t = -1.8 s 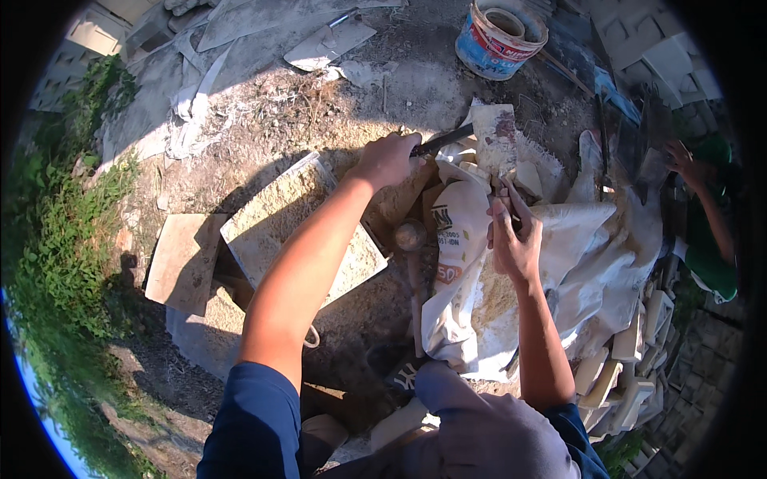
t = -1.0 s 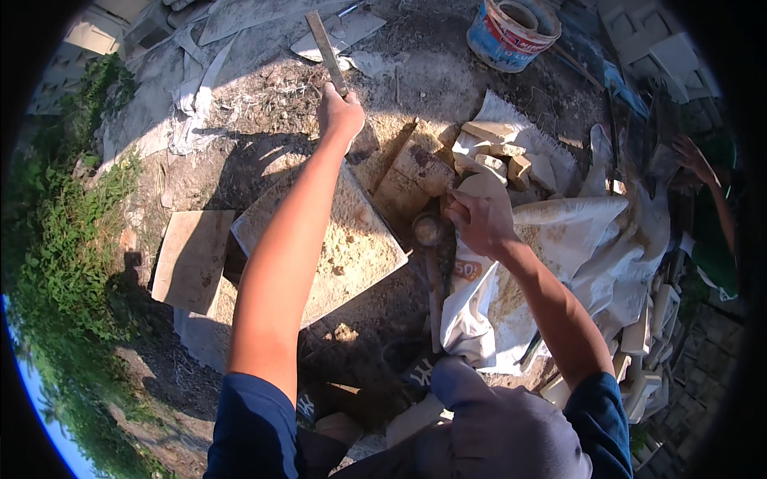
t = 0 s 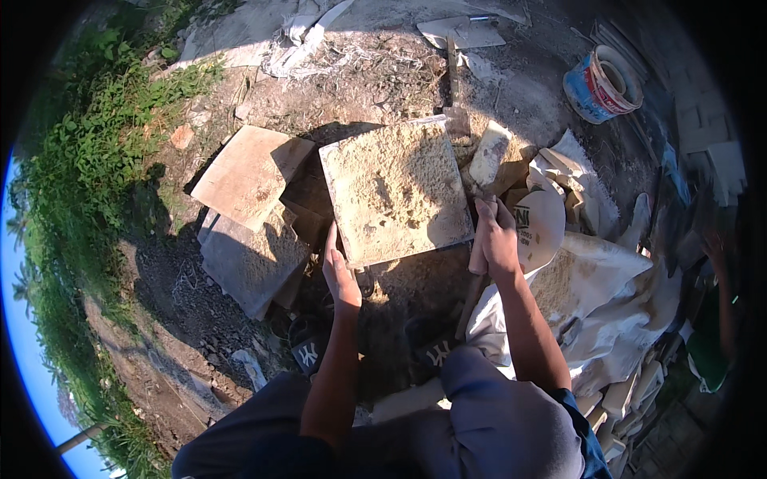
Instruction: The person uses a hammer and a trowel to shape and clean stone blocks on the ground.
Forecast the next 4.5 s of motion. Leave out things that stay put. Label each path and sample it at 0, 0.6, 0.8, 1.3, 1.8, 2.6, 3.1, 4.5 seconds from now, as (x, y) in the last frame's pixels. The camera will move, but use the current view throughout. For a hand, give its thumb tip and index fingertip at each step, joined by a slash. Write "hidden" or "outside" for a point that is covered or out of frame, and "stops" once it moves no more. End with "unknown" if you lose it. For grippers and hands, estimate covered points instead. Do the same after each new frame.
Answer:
small rusty trowel with wooden handle: (487, 164) (504, 164) (513, 227) (465, 289) (442, 295) (449, 288) (421, 232) (513, 174)
left hand: (329, 243)/(333, 217) (347, 235)/(338, 221) (384, 291)/(374, 279) (398, 295)/(377, 277) (414, 285)/(390, 268) (413, 305)/(404, 283) (361, 264)/(341, 236) (392, 212)/(371, 173)
right hand: (481, 202)/(478, 199) (483, 214)/(489, 205) (493, 276)/(498, 262) (475, 315)/(483, 313) (453, 311)/(465, 313) (469, 329)/(474, 321) (449, 280)/(451, 259) (527, 216)/(537, 202)

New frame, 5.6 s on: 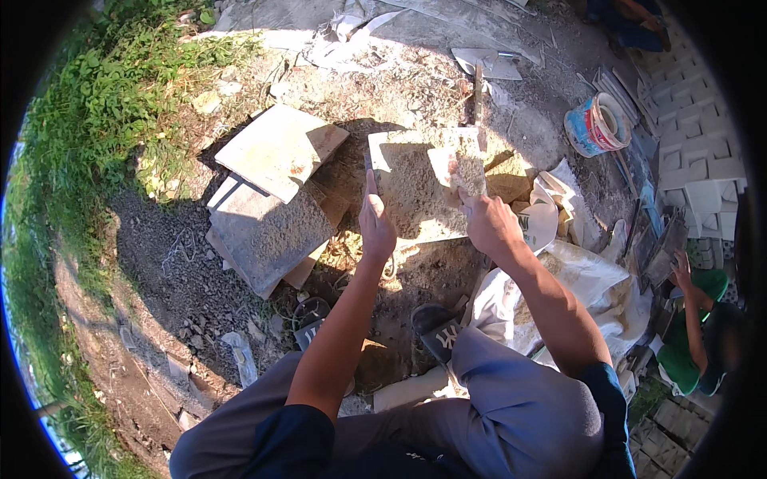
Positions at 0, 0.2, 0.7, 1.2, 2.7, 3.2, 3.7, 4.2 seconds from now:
small rusty trowel with wooden handle: (463, 175) (419, 199) (468, 163) (486, 199) (436, 150) (419, 146) (460, 148) (417, 150)
right hand: (475, 211)/(470, 197) (454, 229)/(446, 211) (487, 198)/(486, 195) (501, 225)/(500, 227) (452, 188)/(446, 172) (435, 178)/(436, 175) (480, 187)/(478, 182) (447, 179)/(447, 177)

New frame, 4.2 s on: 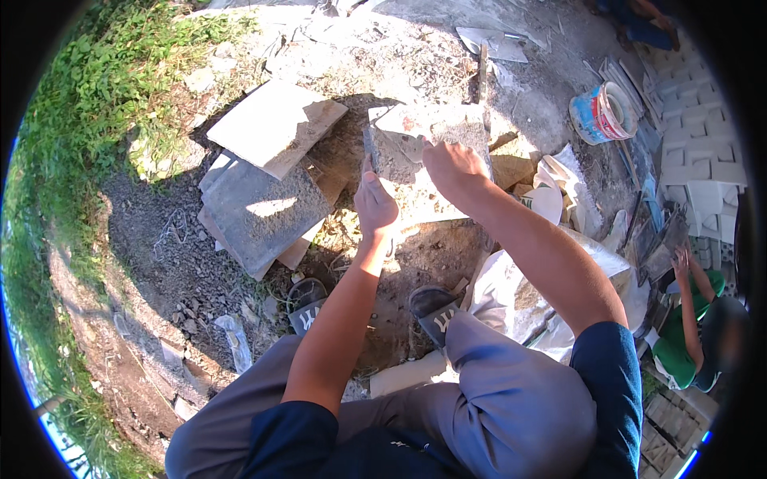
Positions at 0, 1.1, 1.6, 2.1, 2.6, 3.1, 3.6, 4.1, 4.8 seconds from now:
small rusty trowel with wooden handle: (409, 127) (483, 161) (494, 177) (481, 183) (479, 171) (475, 150) (455, 144) (474, 135) (534, 223)
left hand: (370, 172)/(371, 156) (374, 174)/(367, 158) (420, 162)/(398, 133) (457, 170)/(449, 151) (415, 140)/(413, 143) (393, 167)/(388, 166) (416, 159)/(418, 150) (437, 164)/(439, 149) (457, 250)/(459, 220)
right hand: (440, 157)/(440, 155) (508, 185)/(506, 195) (519, 191)/(522, 201) (504, 196)/(513, 207) (508, 189)/(511, 204) (484, 194)/(486, 173) (480, 196)/(473, 167) (509, 181)/(502, 159) (541, 265)/(542, 248)

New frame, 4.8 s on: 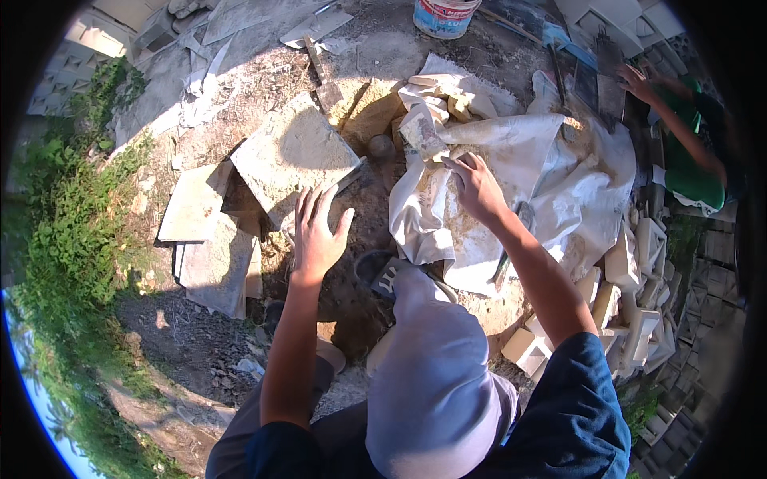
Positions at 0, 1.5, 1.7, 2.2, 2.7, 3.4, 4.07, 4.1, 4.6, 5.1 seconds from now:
small rusty trowel with wooden handle: (429, 141) (468, 190) (468, 190) (468, 190) (468, 190) (468, 190) (468, 190) (468, 190) hidden hidden
large rectangular finishing trowel: (316, 26) (316, 26) (316, 26) (323, 31) (397, 32) (411, 58) (349, 140) (341, 147) (331, 177) (349, 150)
left hand: (348, 211)/(334, 187) (272, 158)/(248, 144) (271, 162)/(247, 151) (273, 163)/(252, 156) (273, 164)/(249, 149) (263, 159)/(247, 145) (280, 131)/(294, 135) (263, 142)/(276, 144) (266, 208)/(276, 190) (277, 211)/(290, 201)
right hand: (455, 174)/(443, 158) (372, 61)/(364, 48) (344, 43)/(340, 29) (341, 20)/(326, 15) (406, 20)/(402, 21) (423, 49)/(406, 53) (373, 128)/(355, 132) (369, 136)/(351, 140) (331, 182)/(335, 175) (352, 154)/(353, 152)

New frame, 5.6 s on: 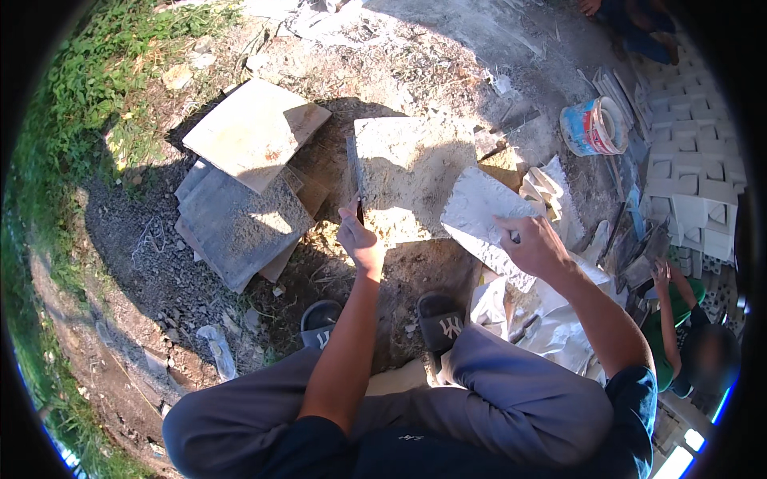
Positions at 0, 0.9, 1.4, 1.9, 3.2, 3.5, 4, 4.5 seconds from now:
large rectangular finishing trowel: (499, 228) (452, 210) (494, 222) (507, 218) (433, 179) (506, 175) (498, 171) (479, 207)
left hand: (342, 209)/(361, 197) (342, 210)/(365, 198) (338, 209)/(361, 196) (335, 211)/(359, 196) (431, 156)/(403, 121) (506, 157)/(478, 117) (498, 152)/(478, 111) (482, 187)/(458, 145)
right hand: (504, 233)/(494, 218) (457, 221)/(457, 199) (490, 228)/(491, 207) (497, 227)/(503, 207) (446, 195)/(442, 167) (509, 190)/(510, 170) (500, 183)/(503, 162) (484, 227)/(484, 202)

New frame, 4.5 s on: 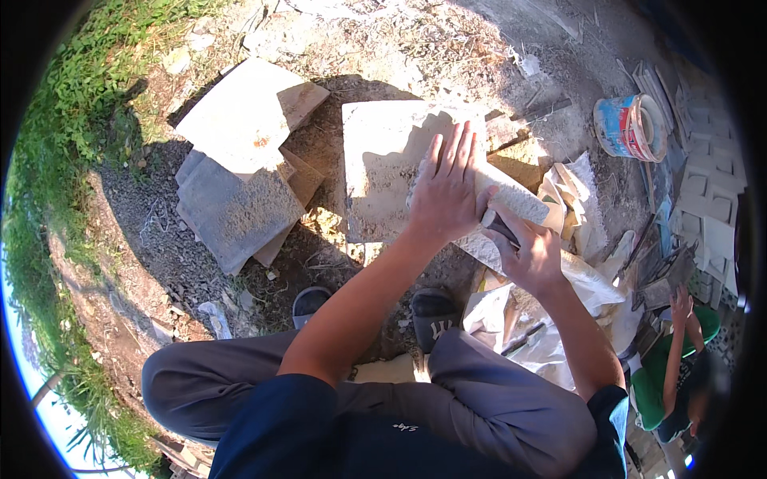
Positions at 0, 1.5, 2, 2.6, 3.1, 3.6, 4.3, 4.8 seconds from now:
large rectangular finishing trowel: (482, 212) (445, 224) (476, 218) (477, 187) (493, 172) (544, 214) (502, 258) (511, 271)
left hand: (492, 187)/(468, 135) (460, 191)/(444, 142) (503, 188)/(496, 136) (507, 158)/(503, 109) (517, 148)/(519, 100) (561, 196)/(566, 149) (517, 231)/(518, 188) (531, 245)/(534, 200)
right hand: (488, 232)/(491, 204) (457, 246)/(461, 216) (489, 237)/(496, 209) (491, 210)/(499, 181) (502, 189)/(512, 165) (548, 235)/(559, 214) (505, 277)/(512, 256) (514, 289)/(524, 268)

